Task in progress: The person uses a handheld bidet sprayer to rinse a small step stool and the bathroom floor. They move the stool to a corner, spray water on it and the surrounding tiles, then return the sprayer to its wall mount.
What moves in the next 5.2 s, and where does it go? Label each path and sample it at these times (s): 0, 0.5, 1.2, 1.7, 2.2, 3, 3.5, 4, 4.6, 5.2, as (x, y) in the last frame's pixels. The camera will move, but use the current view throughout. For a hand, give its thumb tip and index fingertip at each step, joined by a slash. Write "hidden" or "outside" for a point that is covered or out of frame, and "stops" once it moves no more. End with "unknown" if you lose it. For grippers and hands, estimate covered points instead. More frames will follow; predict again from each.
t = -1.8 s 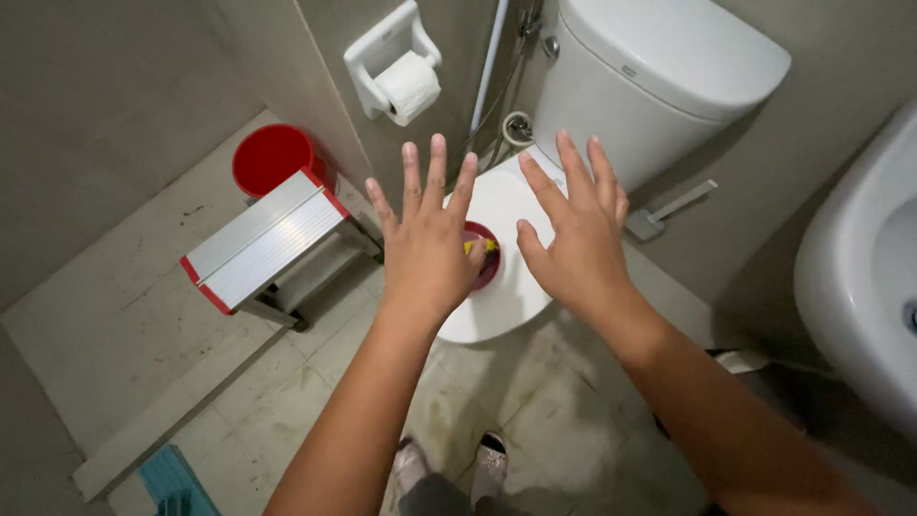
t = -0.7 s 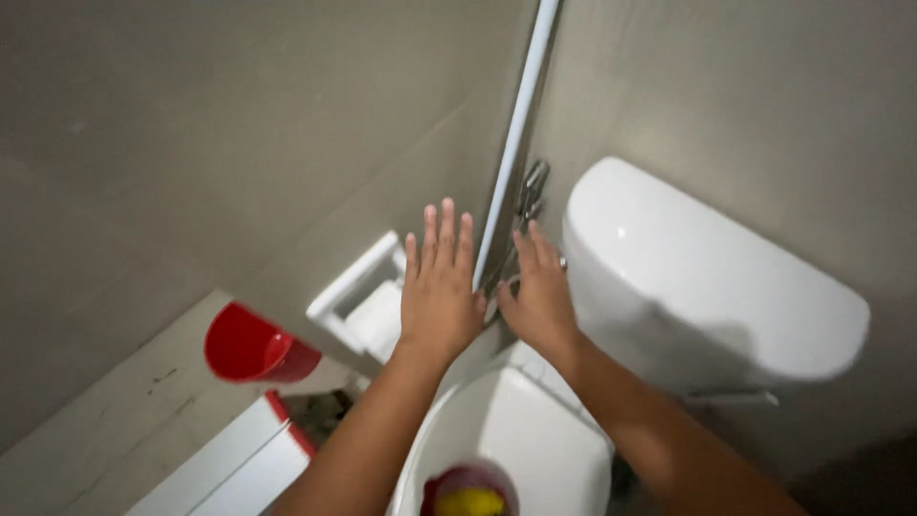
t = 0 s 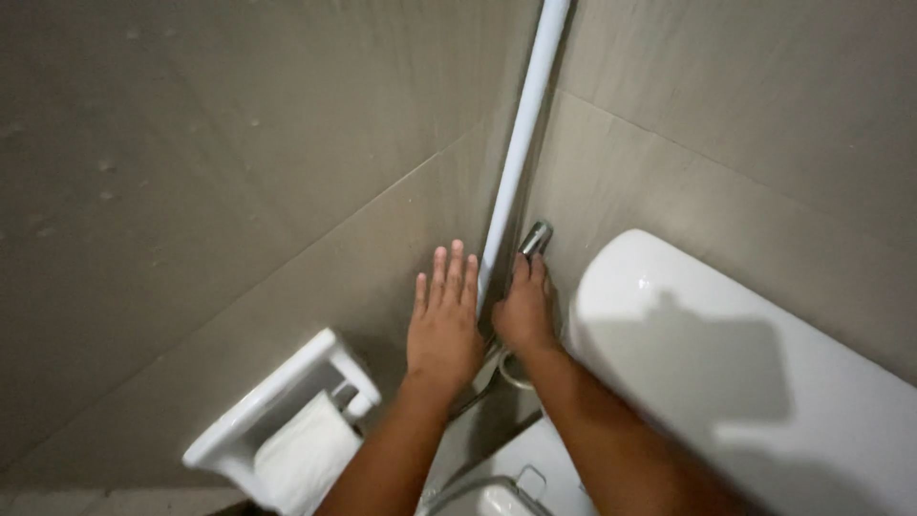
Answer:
chrome handheld bidet sprayer: (532, 247) (526, 259) (507, 251) (469, 273) (339, 390) outside outside outside outside outside
left hand: (471, 319)/(468, 256) (472, 314)/(470, 253) (471, 312)/(456, 245) (443, 361)/(416, 266) outside/(251, 515) outside outside outside outside outside
right hand: (504, 303)/(524, 255) (495, 280)/(499, 276) (493, 267)/(482, 276) (451, 334)/(438, 334) outside outside outside outside outside outside

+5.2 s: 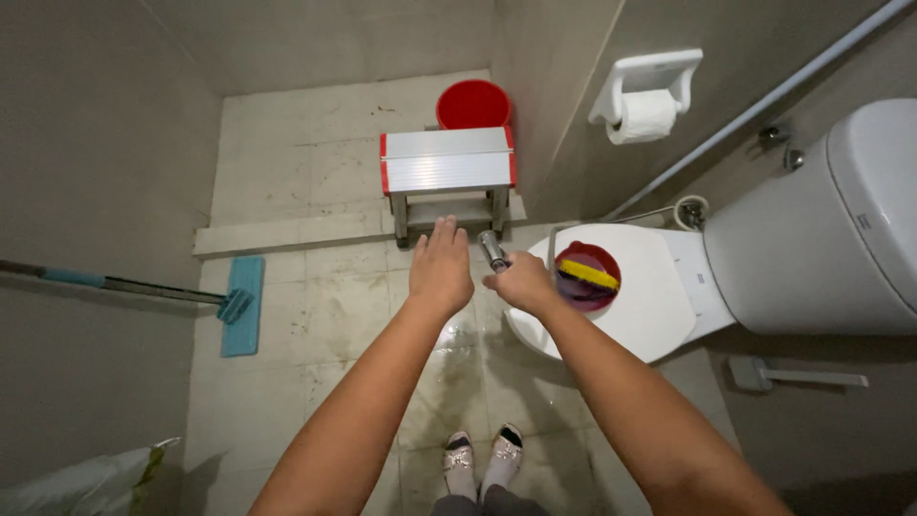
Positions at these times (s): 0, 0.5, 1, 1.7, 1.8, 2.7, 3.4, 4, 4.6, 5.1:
chrome handheld bidet sprayer: (494, 254) (487, 252) (463, 259) (494, 241) (502, 240) (476, 249) (468, 235) (476, 238) (477, 236) (462, 262)
left hand: (463, 271)/(459, 228) (431, 263)/(432, 215) (438, 267)/(428, 215) (442, 261)/(433, 207) (444, 261)/(436, 208) (433, 261)/(420, 204) (466, 246)/(452, 224) (458, 202)/(437, 188) (453, 220)/(431, 196) (425, 252)/(401, 215)
right hand: (485, 283)/(505, 281) (478, 278)/(494, 278) (464, 283)/(475, 280) (493, 271)/(505, 268) (499, 271)/(512, 267) (480, 279)/(492, 273) (462, 252)/(476, 252) (463, 258)/(469, 249) (469, 276)/(485, 267) (460, 298)/(470, 284)

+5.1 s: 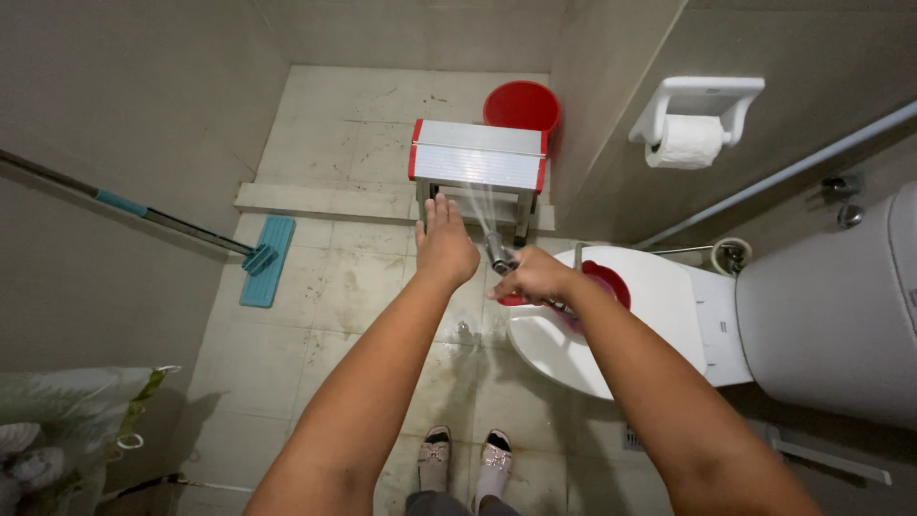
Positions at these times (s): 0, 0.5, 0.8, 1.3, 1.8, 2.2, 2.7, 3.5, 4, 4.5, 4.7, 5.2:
chrome handheld bidet sprayer: (500, 258) (487, 266) (497, 265) (531, 274) (539, 275) (554, 294) (543, 297) (506, 302) (479, 299) (477, 289) (470, 292) (469, 288)
left hand: (464, 241)/(448, 200) (464, 248)/(439, 203) (467, 247)/(448, 202) (478, 252)/(466, 206) (485, 252)/(476, 207) (497, 260)/(486, 209) (498, 260)/(485, 210) (471, 257)/(467, 206) (433, 251)/(429, 206) (413, 256)/(411, 207) stops
right hand: (491, 294)/(504, 281) (480, 305)/(503, 295) (488, 302)/(514, 290) (523, 312)/(548, 310) (533, 313)/(556, 308) (561, 334)/(574, 327) (550, 336)/(566, 323) (514, 335)/(528, 323) (486, 335)/(504, 321) (482, 325)/(501, 313) (477, 327)/(497, 315) (473, 323)/(494, 314)

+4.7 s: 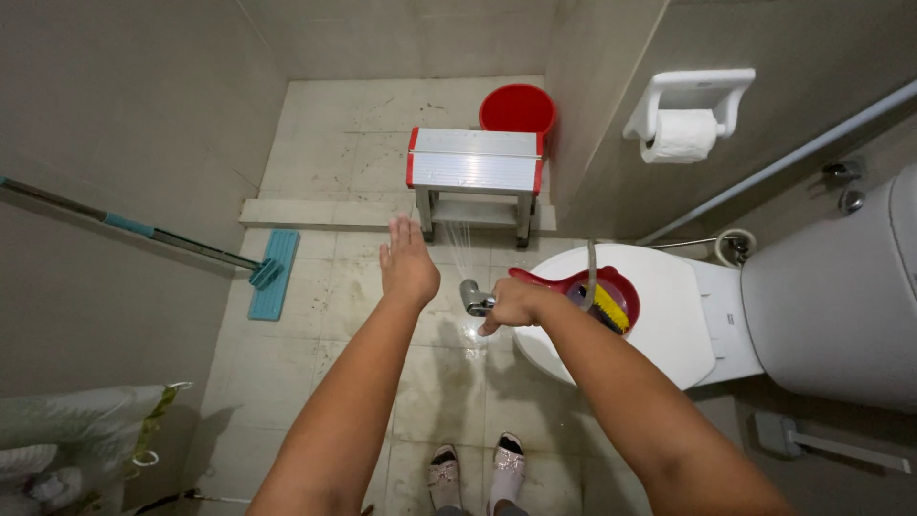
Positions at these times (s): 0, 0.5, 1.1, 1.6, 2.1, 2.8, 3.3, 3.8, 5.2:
chrome handheld bidet sprayer: (476, 300) (474, 296) (472, 297) (473, 297) (476, 294) (493, 302) (535, 303) (506, 305) (529, 281)
left hand: (416, 267)/(410, 219) (416, 268)/(409, 221) (416, 268)/(410, 217) (415, 268)/(409, 218) (415, 267)/(410, 218) (421, 267)/(414, 217) (449, 262)/(446, 212) (451, 260)/(447, 207) (463, 249)/(471, 195)
right hand: (484, 335)/(504, 322) (481, 331)/(501, 321) (479, 332)/(503, 322) (480, 331)/(501, 320) (483, 329)/(503, 317) (499, 337)/(521, 325) (541, 339)/(565, 328) (511, 340)/(531, 323) (526, 315)/(553, 310)

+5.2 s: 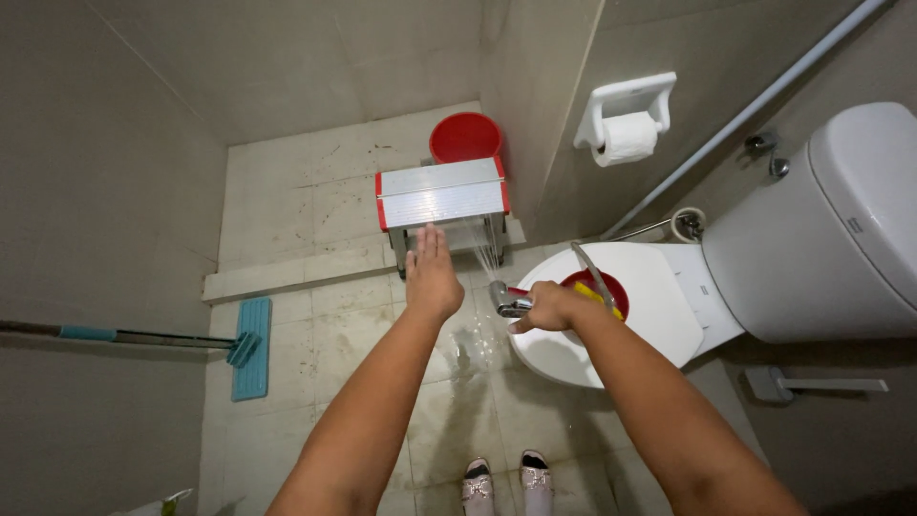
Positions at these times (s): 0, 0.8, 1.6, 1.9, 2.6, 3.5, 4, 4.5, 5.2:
chrome handheld bidet sprayer: (509, 300) (481, 280) (487, 267) (493, 257) (483, 274) (478, 262) (491, 272) (513, 268) (491, 278)
left hand: (440, 282)/(436, 229) (440, 292)/(458, 230) (484, 271)/(487, 257) (470, 266)/(481, 224) (464, 282)/(457, 230) (453, 265)/(452, 210) (428, 276)/(414, 221) (417, 286)/(412, 236) (405, 284)/(409, 242)
right hand: (514, 333)/(537, 322) (479, 311)/(493, 295) (483, 274)/(485, 261) (499, 274)/(508, 269) (465, 289)/(499, 288) (468, 276)/(461, 242) (475, 296)/(485, 278) (500, 286)/(508, 270) (479, 303)/(489, 293)

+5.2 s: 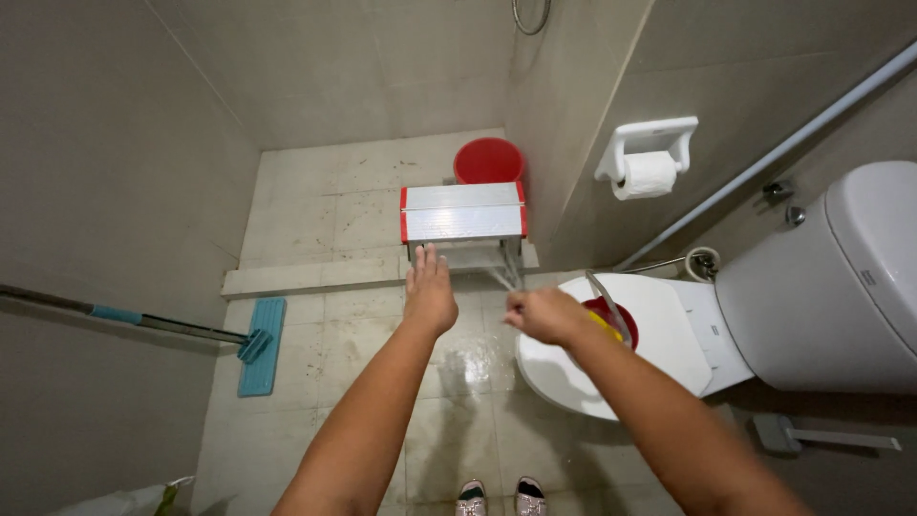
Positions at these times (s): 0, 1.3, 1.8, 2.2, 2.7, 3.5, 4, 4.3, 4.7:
chrome handheld bidet sprayer: (517, 298) (512, 250) (528, 253) (478, 275) (517, 277) (533, 278) (484, 299) (512, 296) (535, 296)
left hand: (433, 296)/(440, 256) (465, 264)/(458, 200) (437, 263)/(414, 202) (429, 280)/(401, 219) (462, 296)/(428, 232) (482, 315)/(460, 251) (448, 320)/(421, 260) (448, 322)/(426, 260) (467, 318)/(453, 253)
right hand: (504, 320)/(513, 312) (503, 265)/(513, 262) (510, 261)/(520, 258) (458, 290)/(469, 287) (501, 294)/(511, 289) (516, 298)/(528, 292) (469, 322)/(479, 316) (496, 316)/(505, 312) (517, 316)/(528, 313)

